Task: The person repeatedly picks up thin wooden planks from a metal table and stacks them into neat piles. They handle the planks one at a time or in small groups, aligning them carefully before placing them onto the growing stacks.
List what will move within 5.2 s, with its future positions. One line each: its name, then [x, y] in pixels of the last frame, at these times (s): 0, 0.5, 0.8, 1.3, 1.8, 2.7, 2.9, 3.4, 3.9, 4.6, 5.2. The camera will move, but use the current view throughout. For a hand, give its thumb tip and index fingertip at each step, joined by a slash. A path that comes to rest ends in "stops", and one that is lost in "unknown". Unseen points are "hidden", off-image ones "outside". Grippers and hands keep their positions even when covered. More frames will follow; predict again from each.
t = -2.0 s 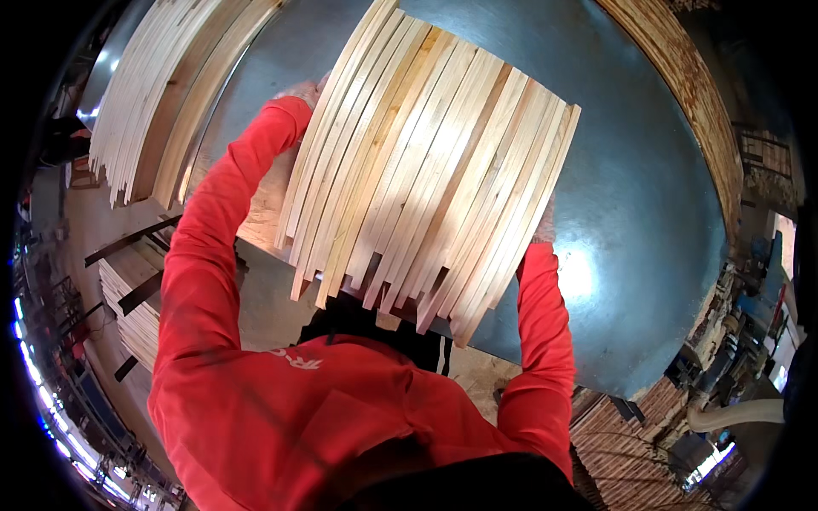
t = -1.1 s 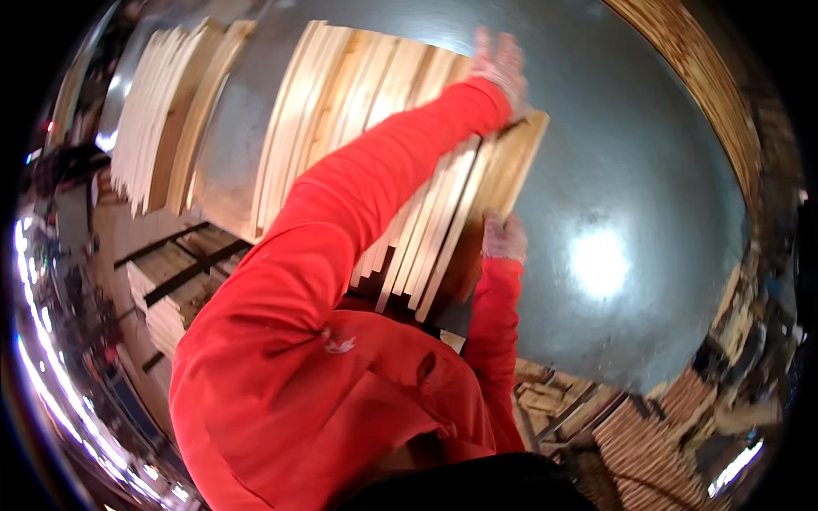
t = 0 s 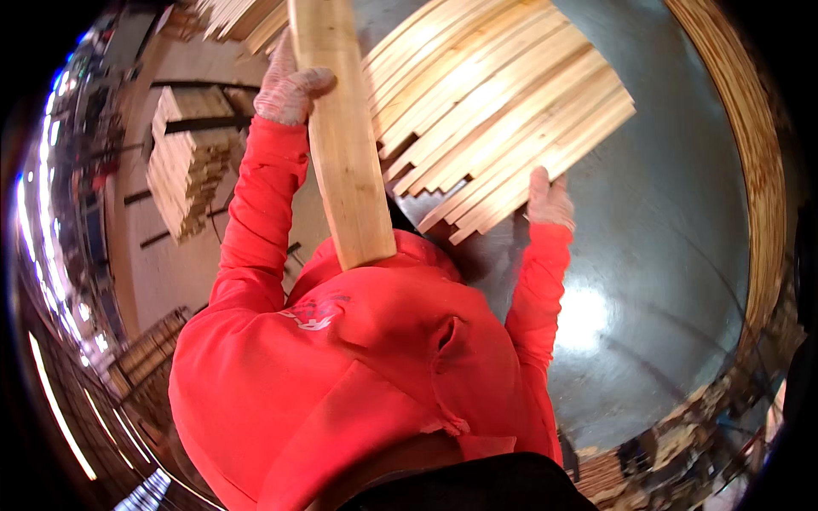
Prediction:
wide bundle of pale planks: [492, 115] [492, 115] [492, 115] [492, 115] [492, 115] [498, 84] outside [542, 53] [511, 74] [451, 120] [461, 95]
tan wooden plank: [340, 128] [228, 121] [174, 123] [178, 165] hidden hidden hidden hidden hidden hidden hidden
long tan wooden plank: outside outside outside outside outside outside outside outside outside outside [353, 6]
left hand: [321, 71]/[306, 23] [214, 111]/[177, 106] [204, 152]/[191, 140] [184, 174]/[182, 171] [191, 115]/[209, 97] outside unknown
right hand: [535, 167]/[559, 162] [298, 226]/[295, 148] [227, 196]/[222, 144] [225, 191]/[227, 175] [427, 114]/[456, 93] [657, 135]/[639, 109] unknown

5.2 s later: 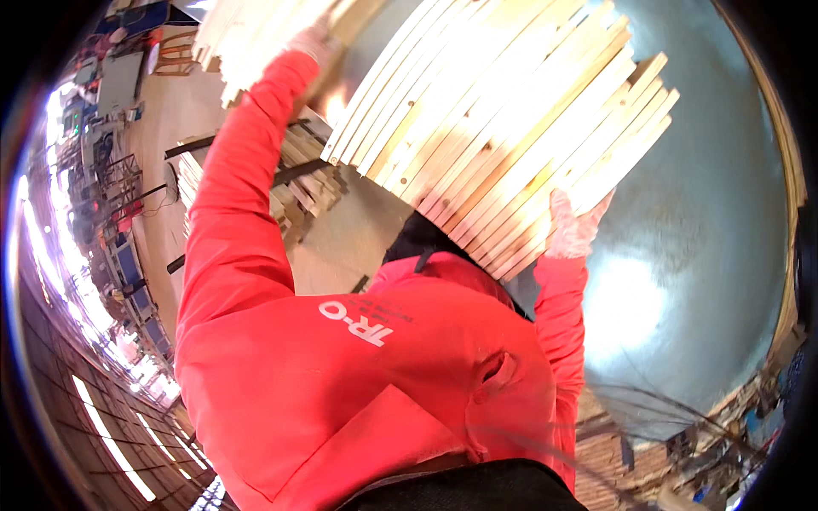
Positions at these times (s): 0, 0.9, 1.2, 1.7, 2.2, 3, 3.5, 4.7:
wide bundle of pale planks: [486, 121] [542, 138] [523, 129] [530, 165] [530, 165] [530, 165] [530, 165] hidden
left hand: [342, 37]/[332, 14] [439, 150]/[387, 95] [539, 247]/[525, 185] [437, 229]/[391, 213] [421, 250]/[406, 223] [600, 373]/[604, 360] [622, 421]/[626, 412] [665, 428]/[668, 417]
right hand: [558, 186]/[610, 173] [544, 200]/[601, 183] [529, 229]/[590, 190] [667, 82]/[673, 56] [668, 185]/[669, 162] [587, 424]/[598, 415] [588, 441]/[594, 434] [715, 410]/[724, 407]

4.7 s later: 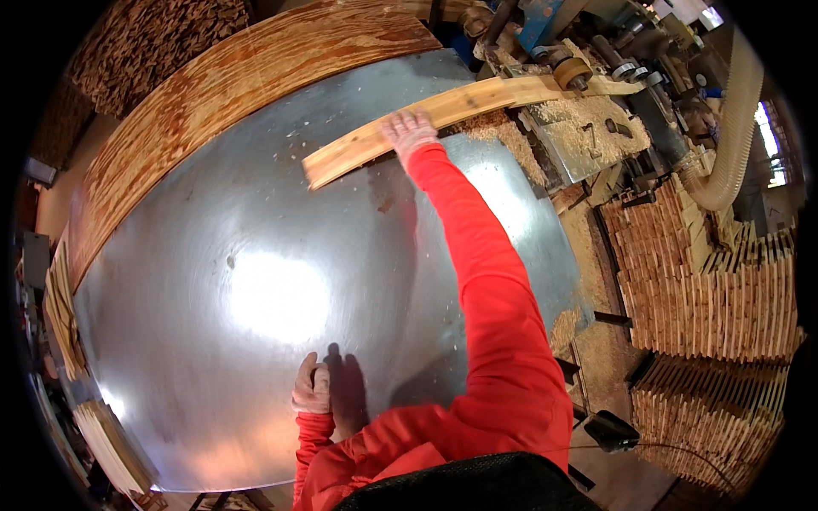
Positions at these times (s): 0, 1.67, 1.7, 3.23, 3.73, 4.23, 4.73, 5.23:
small bundle of pale planks: [454, 105] [287, 277] [287, 268] [279, 276] [284, 245] [255, 259] [238, 323] [221, 349]
pale wooden plank: hidden hidden hidden [467, 115] [458, 100] [275, 256] [250, 323] [237, 346]
reddish-grained wooden plank: hidden hidden hidden hidden hidden [507, 88] [462, 102] [327, 214]
left hand: [314, 367]/[307, 354] [319, 338]/[323, 312] [324, 337]/[323, 312] [319, 344]/[278, 323] [317, 350]/[267, 331] [312, 362]/[259, 349] [287, 423]/[239, 419] [271, 440]/[224, 439]
right hand: [400, 144]/[384, 121] [417, 139]/[403, 101] [421, 134]/[408, 101] [310, 252]/[297, 239] [417, 117]/[400, 99] [306, 344]/[285, 306] [473, 124]/[472, 90] [348, 201]/[361, 187]

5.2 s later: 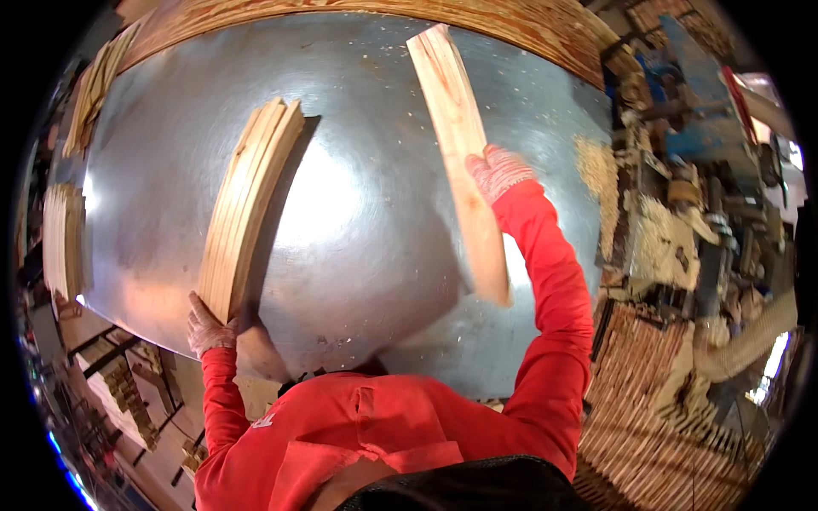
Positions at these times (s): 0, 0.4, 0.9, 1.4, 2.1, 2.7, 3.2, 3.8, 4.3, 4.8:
small bundle of pale planks: [245, 204] [188, 244] [184, 239] [188, 252] stops
reddish-grained wooden plank: [463, 160] [416, 325] [556, 416] [507, 368] [491, 426] hidden hidden hidden hidden hidden
small bundle of pale planks: hidden hidden [612, 182] [612, 182] [467, 92] [346, 188] [345, 204] [345, 183] [354, 200] [308, 214]
pale wooden plank: hidden hidden hidden hidden [638, 166] [552, 130] [365, 196] [357, 180] [361, 192] [313, 207]
gray-streaked wooden plank: hidden hidden hidden hidden hidden hidden [582, 146] [459, 175] [390, 179] [381, 193]
left hand: [232, 319]/[187, 291] [202, 331]/[166, 314] [194, 309]/[161, 289] [322, 332]/[310, 286] [400, 94]/[405, 57] [344, 205]/[347, 204] [358, 251]/[355, 239] [332, 251]/[329, 232] [366, 256]/[359, 242] [313, 273]/[300, 253]
right hand: [473, 160]/[487, 155] [394, 388]/[415, 360] [500, 441]/[522, 441] [487, 372]/[497, 372] [539, 420]/[557, 413] [498, 132]/[489, 115] [450, 159]/[460, 117] [433, 160]/[440, 133] [368, 234]/[408, 193] [408, 233]/[401, 211]

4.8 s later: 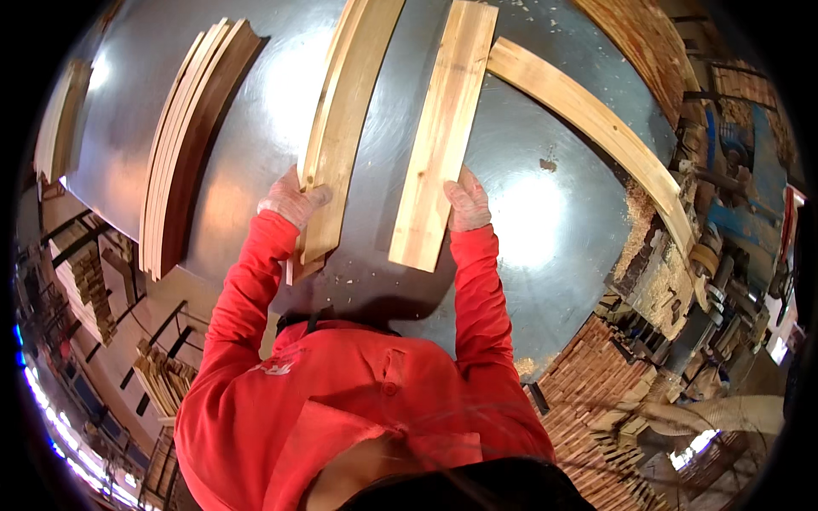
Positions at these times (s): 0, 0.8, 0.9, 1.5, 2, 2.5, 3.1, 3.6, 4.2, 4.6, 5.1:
small bundle of pale planks: [185, 141] [185, 141] [185, 141] [185, 141] [185, 141] [185, 141] [185, 141] [185, 141] [176, 131] [186, 145] [166, 127]
small bundle of pale planks: [340, 128] [313, 133] [315, 133] [339, 98] [314, 123] [321, 126] [311, 127] [336, 123] [259, 162] [250, 149] [206, 130]
gray-streaked wooden plank: [444, 134] [312, 136] [313, 141] hidden hidden hidden hidden hidden hidden hidden hidden
pale wooden plank: [607, 128] [472, 136] [432, 138] [364, 101] hidden hidden hidden hidden hidden hidden hidden
knotty wooden plank: hidden [581, 151] [581, 151] [529, 101] [338, 142] [337, 151] hidden hidden hidden hidden hidden
pale wooden plank: hidden hidden hidden [640, 171] [606, 136] [450, 142] [332, 144] [357, 131] hidden hidden hidden
pale wooden plank: hidden hidden hidden hidden hidden [643, 181] [572, 119] [371, 151] [250, 173] [203, 142] hidden
left hand: [325, 194]/[315, 168] [286, 180]/[292, 156] [297, 178]/[292, 152] [309, 200]/[277, 151] [304, 194]/[271, 147] [311, 191]/[268, 143] [288, 191]/[261, 138] [320, 199]/[272, 157] [164, 205]/[170, 194] [174, 171]/[182, 175] [142, 93]/[173, 68]
right hand: [448, 185]/[445, 157] [496, 75]/[489, 69] [461, 70]/[447, 82] [521, 56]/[499, 55] [517, 116]/[539, 63] [456, 115]/[447, 97] [557, 132]/[571, 109] [379, 133]/[414, 97] [257, 218]/[297, 169] [239, 181]/[260, 155] [215, 66]/[243, 45]

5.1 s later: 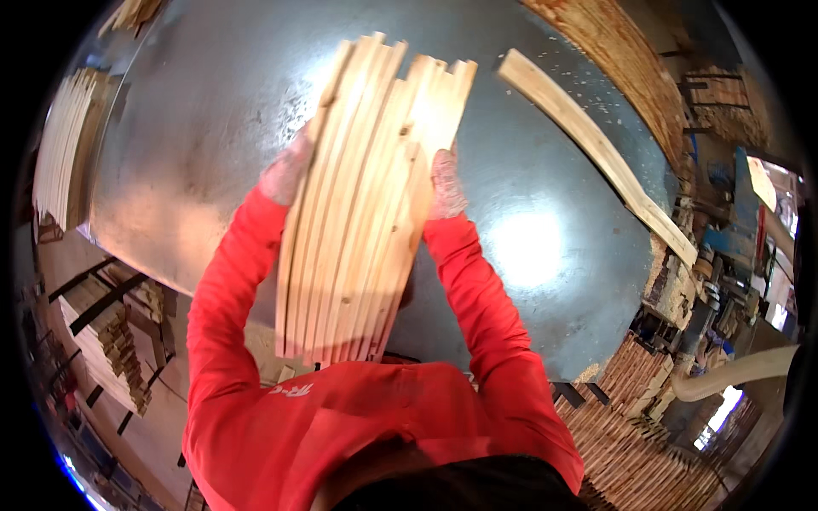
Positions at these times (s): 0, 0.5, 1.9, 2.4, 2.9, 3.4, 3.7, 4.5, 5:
small bundle of pale planks: [330, 192] [263, 88] [81, 171] hidden hidden hidden hidden hidden hidden
small bundle of pale planks: [394, 204] [455, 91] [106, 169] hidden hidden hidden hidden hidden hidden
pale wooden plank: [578, 125] [578, 125] [578, 125] [457, 47] [384, 151] [478, 77] [466, 134] [390, 192] [398, 226]
knotty pale wooden plank: [665, 230] [665, 230] [665, 230] [665, 230] [547, 143] [481, 141] [477, 186] [382, 195] [386, 191]
knotty pale wooden plank: hidden hidden hidden [603, 177] [594, 171] [521, 168] [545, 183] [495, 232] [483, 287]
left hand: [292, 139]/[315, 114] [187, 43]/[184, 32] [84, 206]/[73, 200] [156, 178]/[129, 153] [395, 198]/[394, 194] [459, 99]/[441, 89] [440, 168]/[426, 162] [391, 233]/[390, 224] [411, 254]/[412, 244]
right hand: [444, 146]/[437, 120] [489, 25]/[492, 2] [110, 237]/[117, 193] [449, 71]/[486, 43] [538, 125]/[573, 122] [526, 134]/[543, 150] [530, 184]/[537, 188] [473, 283]/[507, 280] [407, 351]/[452, 345]

